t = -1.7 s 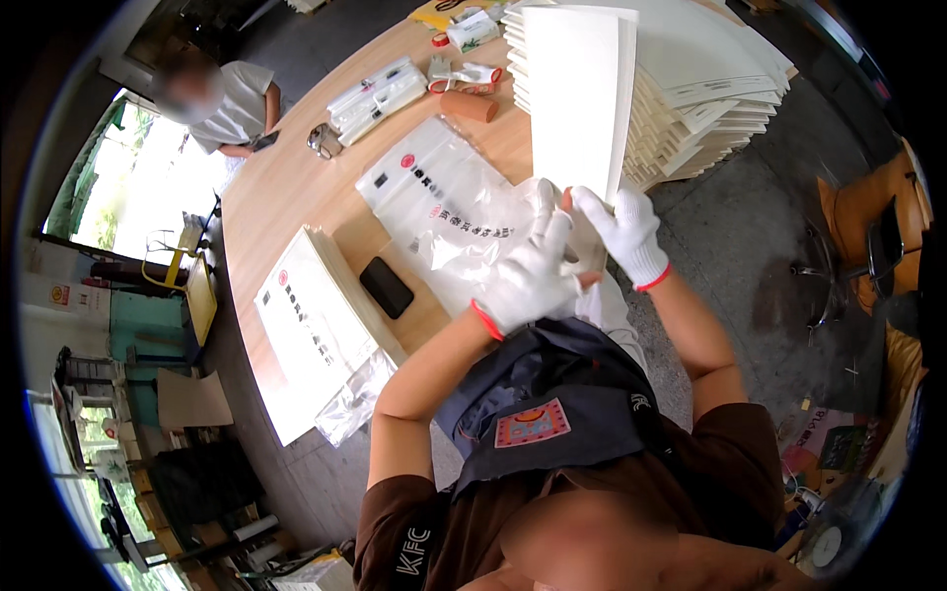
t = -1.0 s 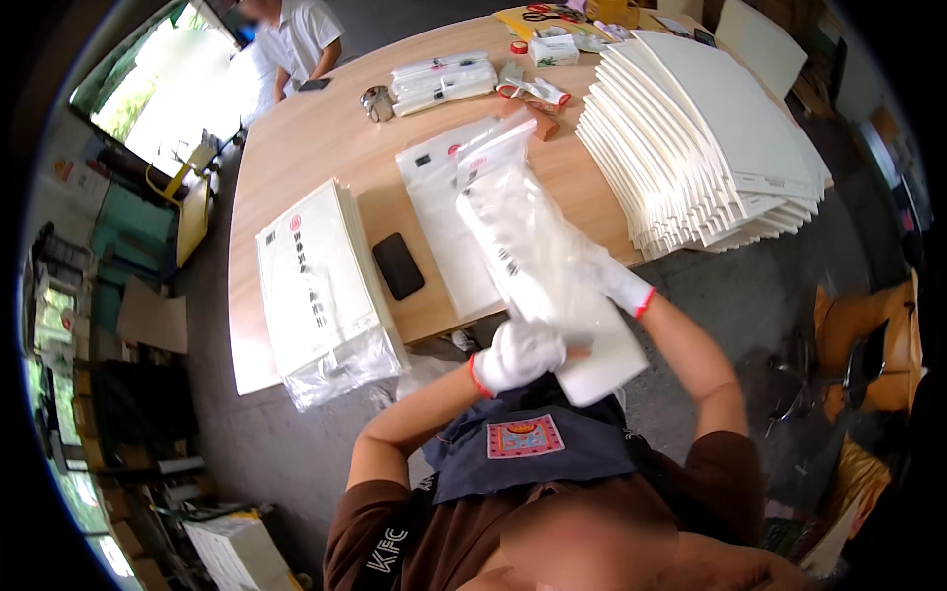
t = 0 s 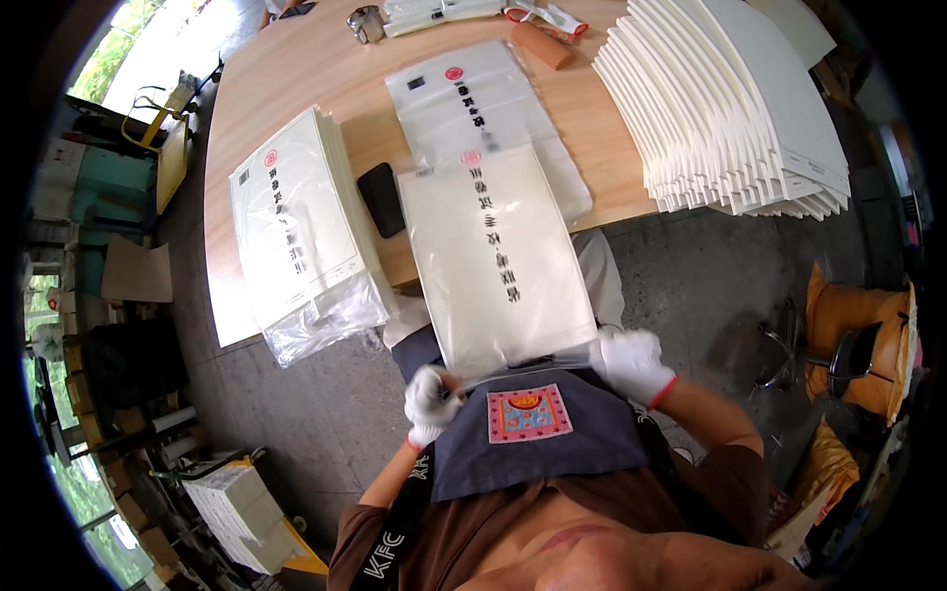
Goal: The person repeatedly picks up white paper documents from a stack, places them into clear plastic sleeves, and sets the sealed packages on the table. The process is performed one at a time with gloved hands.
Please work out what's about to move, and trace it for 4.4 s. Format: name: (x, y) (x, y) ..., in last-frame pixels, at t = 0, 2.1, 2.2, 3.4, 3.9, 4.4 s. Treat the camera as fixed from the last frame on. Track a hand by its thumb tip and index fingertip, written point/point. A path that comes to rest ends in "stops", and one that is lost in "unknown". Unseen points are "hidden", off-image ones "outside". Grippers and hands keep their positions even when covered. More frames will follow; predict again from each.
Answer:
white paper document: (496, 260) (284, 220) stops
clear printed plastic sleeve: (496, 266) (287, 235) stops
clear printed plastic sleeve: (476, 121) (476, 121) (476, 121) (476, 121) (472, 143) (472, 149)
left hand: (460, 385)/(447, 389) (443, 311)/(433, 298) (442, 311)/(432, 298) (522, 212)/(511, 206) (512, 193)/(511, 192) (476, 119)/(478, 115)
right hand: (597, 352)/(611, 350) (544, 263)/(537, 270) (541, 264)/(534, 270) (546, 267)/(536, 272) (543, 259)/(532, 262) (552, 184)/(566, 186)

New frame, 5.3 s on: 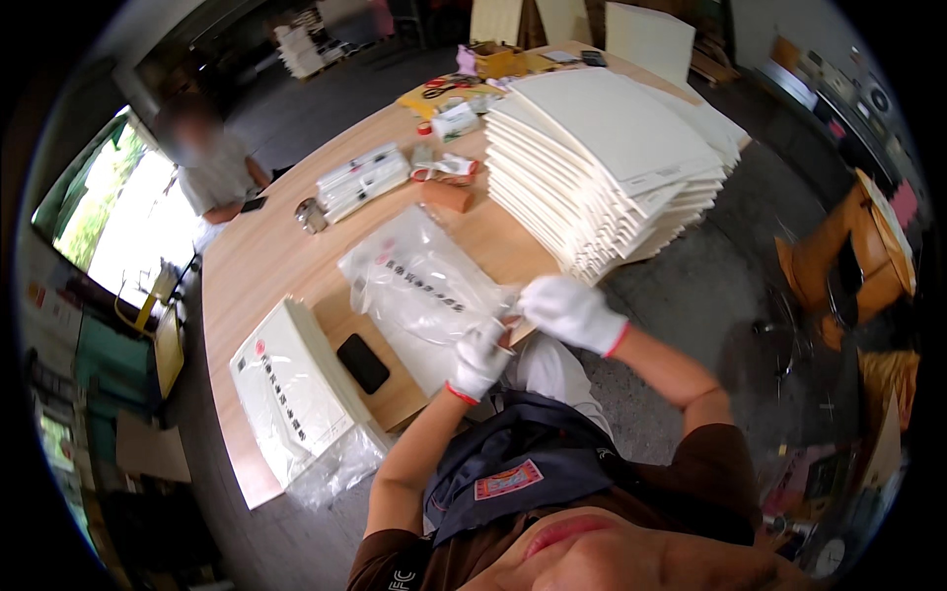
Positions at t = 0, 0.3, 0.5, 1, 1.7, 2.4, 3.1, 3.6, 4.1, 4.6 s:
white paper document: (621, 126) (626, 128) (613, 121) (555, 235) (483, 300) (455, 315) (458, 377) (442, 342) (362, 354) (276, 389)
clear printed plastic sleeve: (436, 295) (456, 289) (477, 274) (446, 305) (426, 312) (430, 310) (460, 381) (448, 353) (370, 367) (280, 400)
left hand: (506, 334)/(515, 311) (528, 274)/(533, 249) (565, 224)/(571, 210) (485, 245)/(484, 234) (391, 269)/(402, 244) (532, 335)/(540, 324) (469, 494)/(461, 497) (453, 480)/(451, 480) (371, 447)/(374, 446) (292, 495)/(301, 487)
right hand: (537, 315)/(534, 308) (632, 200)/(639, 182) (640, 171)/(647, 170) (638, 248)/(630, 213) (560, 333)/(566, 320) (484, 364)/(473, 342) (574, 429)/(589, 420) (570, 421)/(574, 427) (462, 405)/(452, 409) (351, 423)/(351, 419)

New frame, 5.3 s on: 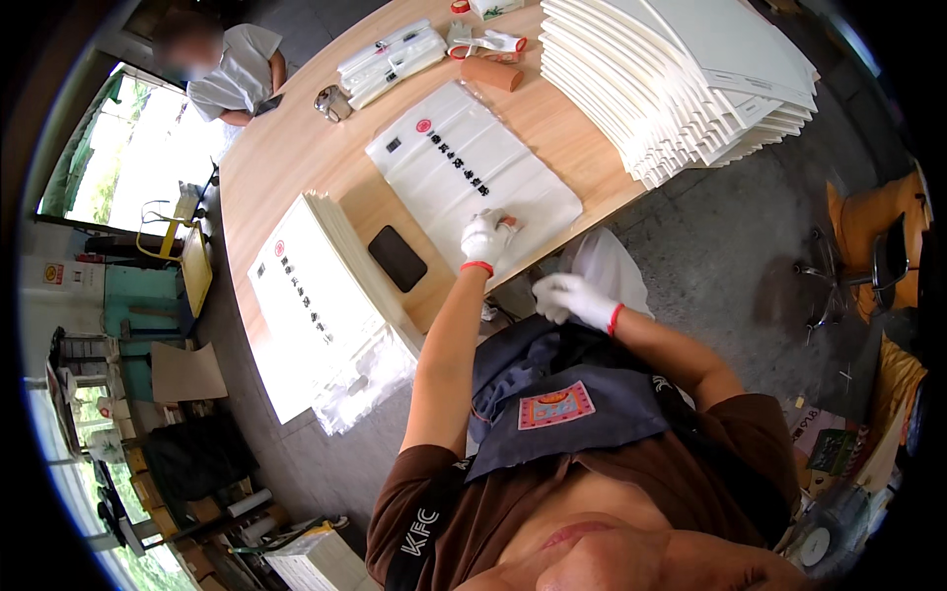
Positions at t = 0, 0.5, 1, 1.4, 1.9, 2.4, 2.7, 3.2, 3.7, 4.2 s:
white paper document: (718, 33) (718, 33) (718, 33) (705, 32) (659, 103) (629, 119) (542, 209) (559, 282) (560, 243) (507, 236)
clear printed plastic sleeve: (471, 174) (495, 190) (536, 200) (549, 197) (557, 227) (553, 208) (475, 203) (410, 254) (471, 239) (437, 240)
left hand: (511, 221)/(508, 221) (435, 162)/(433, 154) (593, 267)/(608, 252) (558, 154)/(566, 140) (584, 106)/(592, 107) (587, 235)/(573, 171) (409, 163)/(427, 133) (453, 282)/(457, 262) (545, 330)/(568, 312) (530, 274)/(533, 266)
right hand: (543, 292)/(537, 294) (543, 211)/(555, 225) (543, 238)/(542, 238) (707, 84)/(719, 71) (710, 161)/(722, 107) (618, 196)/(627, 174) (623, 241)/(629, 228) (600, 298)/(611, 281) (590, 233)/(575, 226) (550, 316)/(546, 285)

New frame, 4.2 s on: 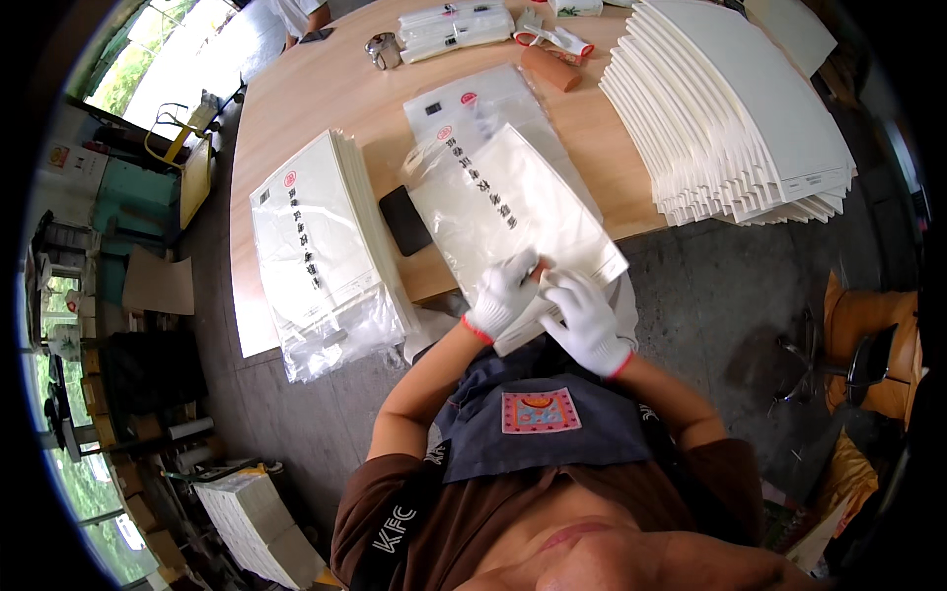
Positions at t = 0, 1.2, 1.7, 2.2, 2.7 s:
white paper document: (525, 229) (509, 248) (510, 248) (520, 233) (519, 231)
clear printed plastic sleeve: (496, 214) (512, 259) (512, 255) (523, 241) (523, 239)
left hand: (537, 272)/(543, 265) (457, 365)/(449, 369) (472, 364)/(464, 363) (526, 296)/(518, 299) (543, 321)/(532, 326)
right hand: (545, 318)/(551, 287) (593, 305)/(593, 308) (585, 255)/(588, 255) (544, 338)/(541, 326) (577, 313)/(568, 322)

